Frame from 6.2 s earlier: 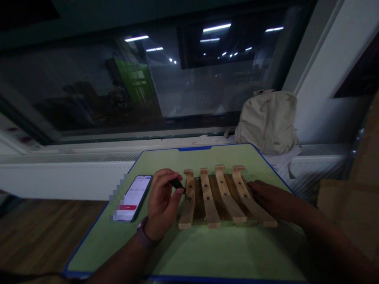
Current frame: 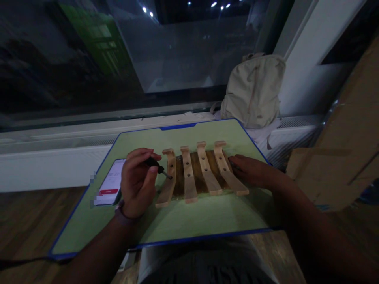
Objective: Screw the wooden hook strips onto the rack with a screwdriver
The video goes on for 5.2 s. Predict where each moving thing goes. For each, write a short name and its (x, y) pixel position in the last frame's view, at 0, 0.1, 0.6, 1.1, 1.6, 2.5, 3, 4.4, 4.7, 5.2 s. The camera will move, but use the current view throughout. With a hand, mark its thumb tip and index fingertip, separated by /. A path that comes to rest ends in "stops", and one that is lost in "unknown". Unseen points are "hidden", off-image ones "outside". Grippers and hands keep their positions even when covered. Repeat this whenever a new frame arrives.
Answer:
left hand: (157, 167)/(150, 155) (159, 167)/(150, 157) (162, 171)/(148, 159) (162, 171)/(155, 156) (159, 168)/(152, 154) (161, 168)/(151, 158) (155, 165)/(152, 151) (158, 168)/(152, 155) (153, 166)/(142, 146) (157, 166)/(147, 150)

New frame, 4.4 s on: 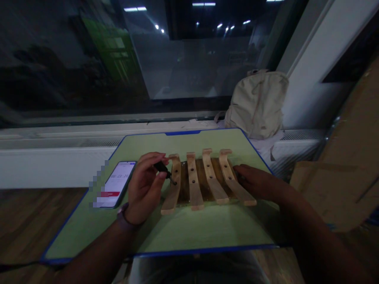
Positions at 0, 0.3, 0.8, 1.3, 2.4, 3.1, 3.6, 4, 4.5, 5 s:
left hand: (164, 173)/(160, 158) (160, 169)/(152, 149) (163, 170)/(156, 153) (163, 174)/(159, 156) (161, 171)/(157, 153) (162, 171)/(158, 157) (166, 170)/(153, 159) (162, 169)/(155, 151) (162, 169)/(158, 158) (162, 170)/(156, 158)

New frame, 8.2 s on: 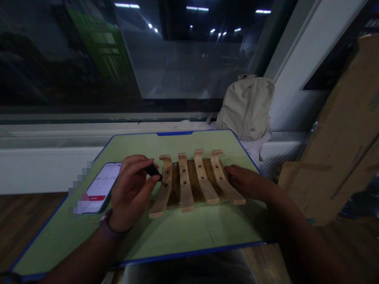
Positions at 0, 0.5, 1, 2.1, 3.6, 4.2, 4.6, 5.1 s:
left hand: (157, 175)/(152, 160) (155, 174)/(154, 159) (156, 171)/(154, 154) (157, 171)/(152, 156) (156, 170)/(152, 153) (159, 170)/(150, 150) (155, 170)/(149, 147) (150, 167)/(150, 149)

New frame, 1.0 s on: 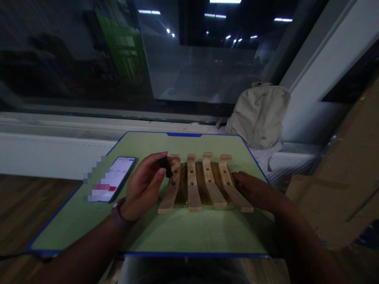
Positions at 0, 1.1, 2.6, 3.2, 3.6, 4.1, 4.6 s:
left hand: (167, 170)/(167, 153) (168, 170)/(165, 155) (167, 169)/(165, 152) (170, 170)/(164, 149) (167, 169)/(164, 147) (162, 166)/(164, 148) (166, 167)/(161, 144)

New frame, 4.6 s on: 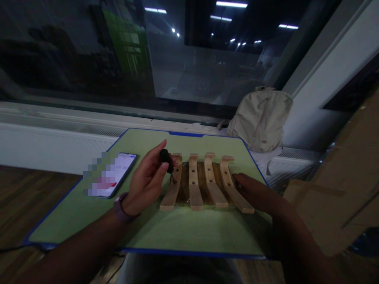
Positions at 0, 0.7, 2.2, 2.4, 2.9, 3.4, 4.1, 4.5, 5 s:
small black-handled screwdriver: (169, 164) (169, 166) (173, 171) (172, 172) (171, 169) (170, 168) (169, 168) stops
left hand: (169, 165)/(166, 142) (168, 164)/(168, 148) (171, 175)/(172, 162) (178, 180)/(172, 165) (168, 168)/(172, 155) (168, 165)/(171, 154) (172, 166)/(170, 154) (173, 169)/(168, 156) (172, 168)/(167, 156)

